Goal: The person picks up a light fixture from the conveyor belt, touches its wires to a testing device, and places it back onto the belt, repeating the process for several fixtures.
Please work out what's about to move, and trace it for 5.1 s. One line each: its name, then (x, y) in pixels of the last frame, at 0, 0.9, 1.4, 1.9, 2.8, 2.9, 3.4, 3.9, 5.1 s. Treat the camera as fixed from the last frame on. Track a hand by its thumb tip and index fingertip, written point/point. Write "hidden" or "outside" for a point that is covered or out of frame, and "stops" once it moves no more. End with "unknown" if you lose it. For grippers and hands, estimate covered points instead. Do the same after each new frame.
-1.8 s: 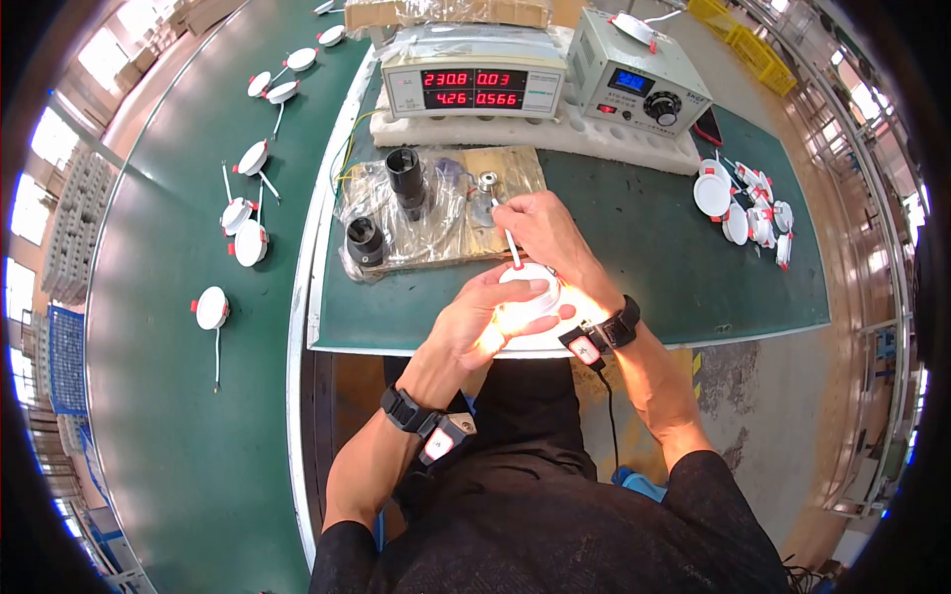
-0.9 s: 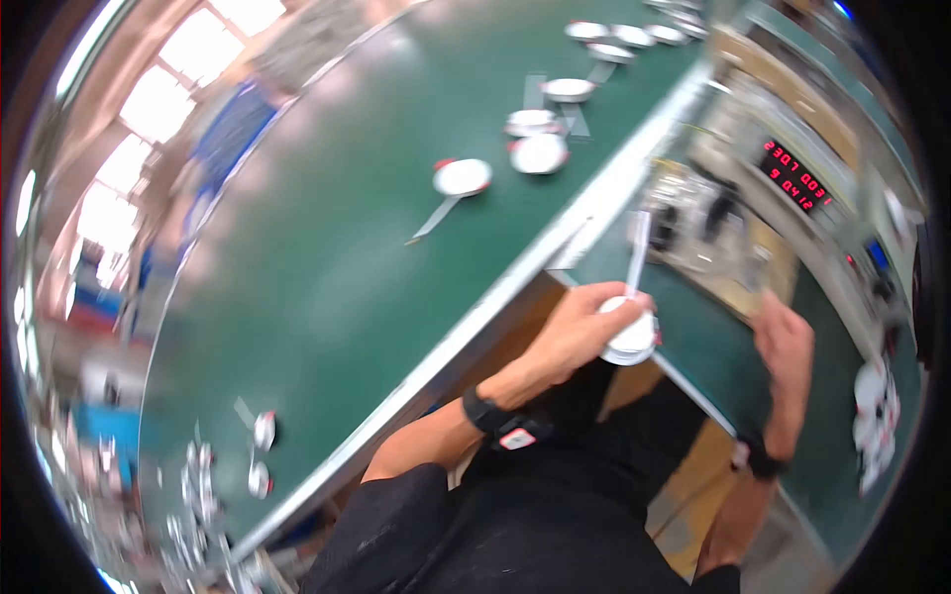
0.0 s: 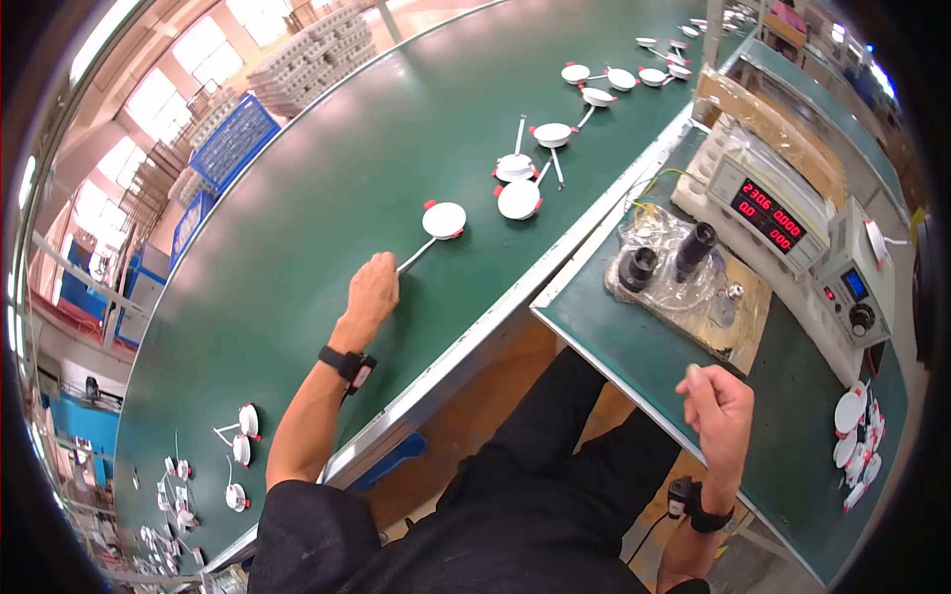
white round downlight with red clips: (443, 220) (631, 454) (651, 450) (693, 407) (703, 394) stops
left hand: (395, 273)/(391, 270) (663, 364)/(664, 331) (702, 380)/(712, 354) (704, 425)/(713, 379) (728, 385)/(731, 381) (727, 385)/(733, 380) (723, 386)/(733, 379) (726, 387)/(735, 377) (732, 391)/(738, 384)
right hand: (693, 371)/(683, 393) (671, 424)/(645, 422) (706, 401)/(678, 407) (760, 345)/(734, 348) (737, 317)/(719, 334) (736, 316)/(719, 333) (737, 321)/(725, 340) stops

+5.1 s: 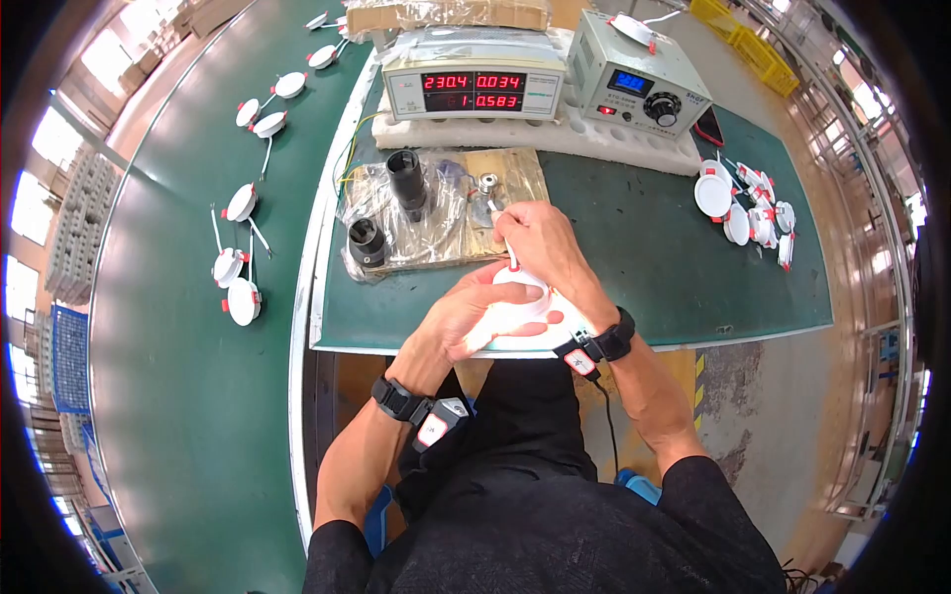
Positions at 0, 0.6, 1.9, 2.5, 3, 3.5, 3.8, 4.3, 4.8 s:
white round downlight with red clips: (522, 297) (523, 298) (374, 373) (277, 588) stops
white round downlight with red clips: (242, 301) (242, 301) (242, 301) (242, 301) (236, 374) (518, 416) (534, 422) (559, 413) (534, 378)
left hand: (535, 291)/(544, 273) (535, 291)/(546, 272) (361, 357)/(374, 353) (225, 441)/(189, 428) (245, 382)/(222, 351) (410, 337)/(415, 305) (451, 294)/(466, 303) (479, 297)/(492, 294) (536, 336)/(527, 283)
right hand: (504, 221)/(504, 238) (505, 220)/(505, 238) (504, 234)/(507, 259) (489, 294)/(489, 316) (422, 337)/(415, 332) (479, 329)/(462, 321) (492, 347)/(482, 347) (519, 343)/(509, 346) (543, 265)/(525, 292)

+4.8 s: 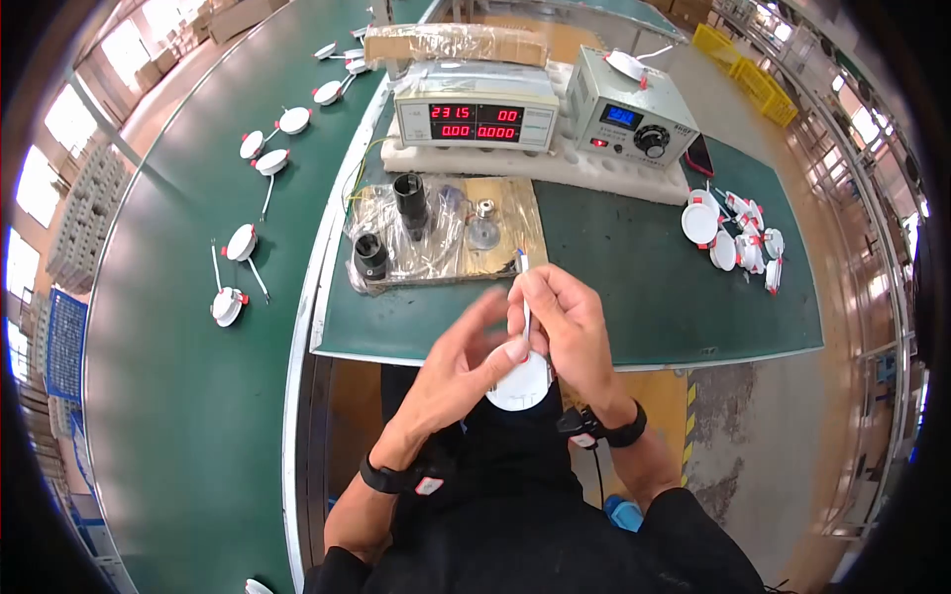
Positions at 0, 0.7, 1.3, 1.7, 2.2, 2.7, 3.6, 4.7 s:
white round downlight with red clips: (519, 380) (509, 311) stops
left hand: (521, 341)/(515, 295) (516, 308)/(524, 291) (517, 301)/(531, 286) (523, 305)/(533, 291) stops
right hand: (529, 277)/(513, 301) (495, 233)/(496, 259) stops

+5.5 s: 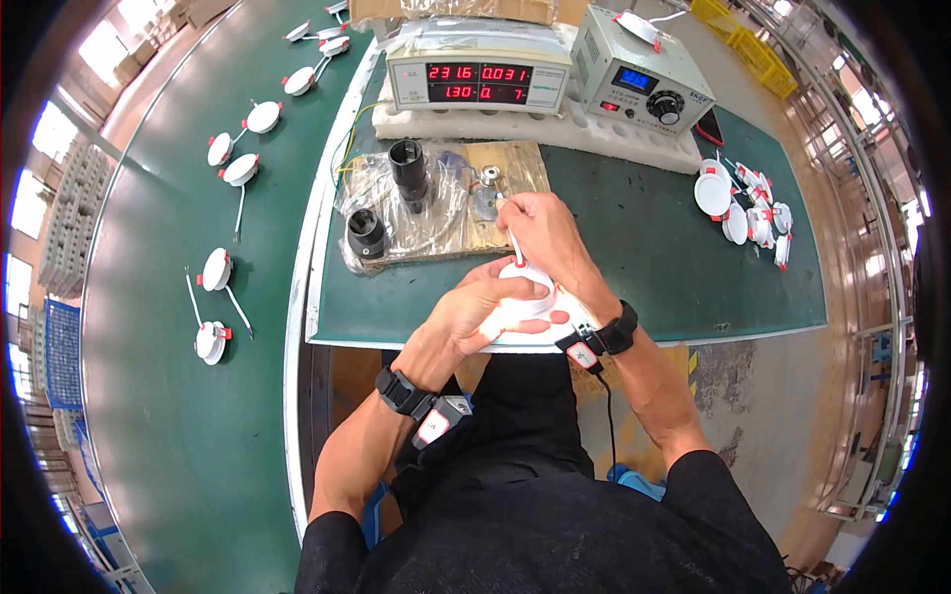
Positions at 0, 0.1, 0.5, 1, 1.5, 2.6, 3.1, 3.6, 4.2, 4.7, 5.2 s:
white round downlight with red clips: (526, 291) (526, 291) (527, 290) (527, 292) (527, 292) outside outside hidden hidden hidden hidden
white round downlight with red clips: (211, 342) (211, 342) (211, 342) (211, 342) (211, 342) (211, 342) (222, 362) (493, 410) (542, 424) (524, 393) (529, 322)
left hand: (541, 289)/(548, 270) (541, 290)/(548, 270) (541, 288)/(548, 268) (540, 288)/(550, 272) (536, 280)/(547, 272) (253, 578)/(243, 584) (229, 374)/(201, 356) (513, 453)/(485, 400) (477, 329)/(488, 309) (491, 305)/(498, 271) (524, 325)/(537, 295)
right hand: (505, 204)/(509, 227) (505, 204)/(510, 228) (505, 204)/(508, 227) (505, 204)/(507, 227) (504, 203)/(508, 225) (520, 280)/(522, 303) (490, 332)/(493, 349) (458, 339)/(435, 344) (506, 369)/(491, 388) (531, 303)/(501, 320) (504, 221)/(501, 252)

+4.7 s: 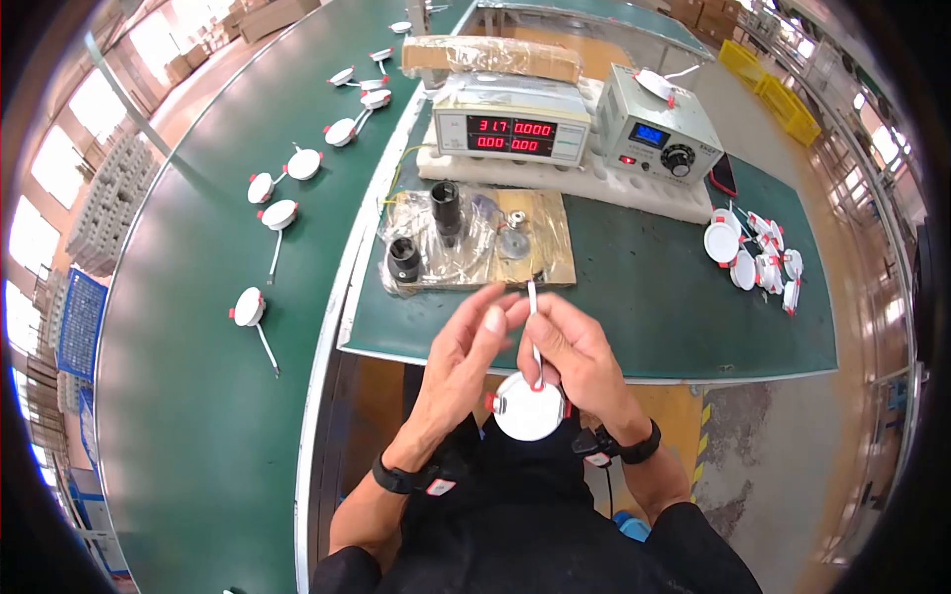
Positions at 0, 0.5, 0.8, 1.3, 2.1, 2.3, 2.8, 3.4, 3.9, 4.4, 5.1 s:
white round downlight with red clips: (528, 405) (536, 345) (532, 330) (535, 323) (536, 322) (536, 322) (536, 321) (535, 322) (536, 322) (524, 330) (243, 583)
left hand: (503, 316)/(513, 294) (531, 341)/(546, 319) (540, 331)/(542, 304) (541, 319)/(549, 299) (542, 316)/(554, 298) (544, 316)/(554, 298) (547, 313)/(555, 297) (543, 314)/(555, 297) (542, 310)/(554, 294) (515, 301)/(531, 301) (261, 409)/(245, 416)
right hand: (535, 316)/(510, 330) (523, 255)/(519, 283) (523, 246)/(517, 273) (520, 244)/(522, 270) (521, 245)/(526, 269) (522, 246)/(525, 268) (523, 246)/(521, 268) (522, 245)/(522, 269) (521, 243)/(521, 268) (517, 249)/(517, 269) (477, 305)/(481, 328)

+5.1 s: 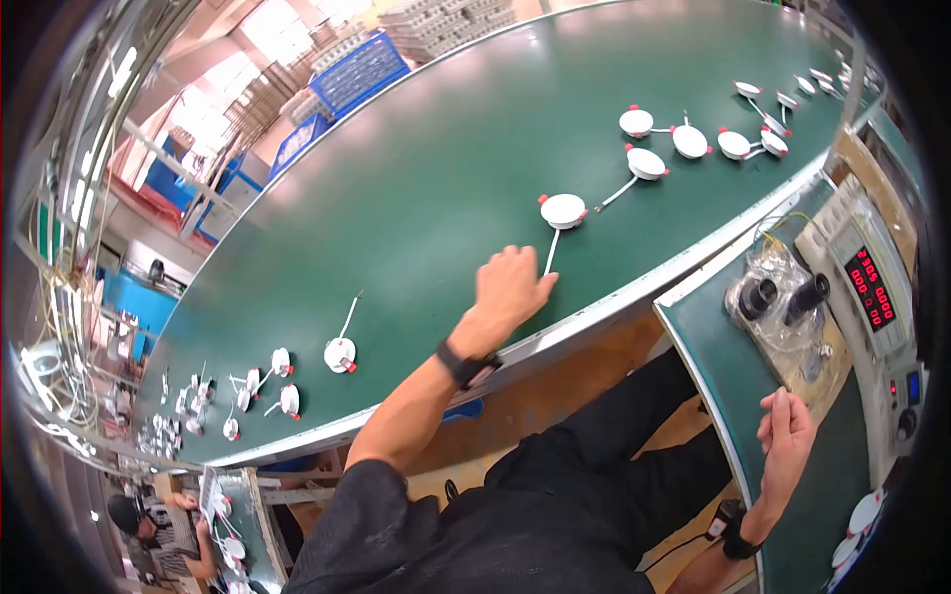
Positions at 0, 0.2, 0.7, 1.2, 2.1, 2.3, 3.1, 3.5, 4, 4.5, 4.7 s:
white round downlight with red clips: (562, 211) (560, 218) (654, 355) (694, 473) (736, 468) (750, 466) (774, 437) stops
left hand: (542, 276)/(519, 266) (525, 262)/(519, 257) (620, 345)/(643, 321) (751, 373)/(742, 394) (764, 478)/(781, 451) (777, 474)/(786, 460) (804, 438)/(806, 434) stops
right hand: (784, 391)/(766, 408) (770, 390)/(753, 407) (658, 389)/(670, 352) (727, 450)/(722, 448) (811, 427)/(787, 427) (818, 408)/(797, 422) (821, 376)/(809, 394) stops

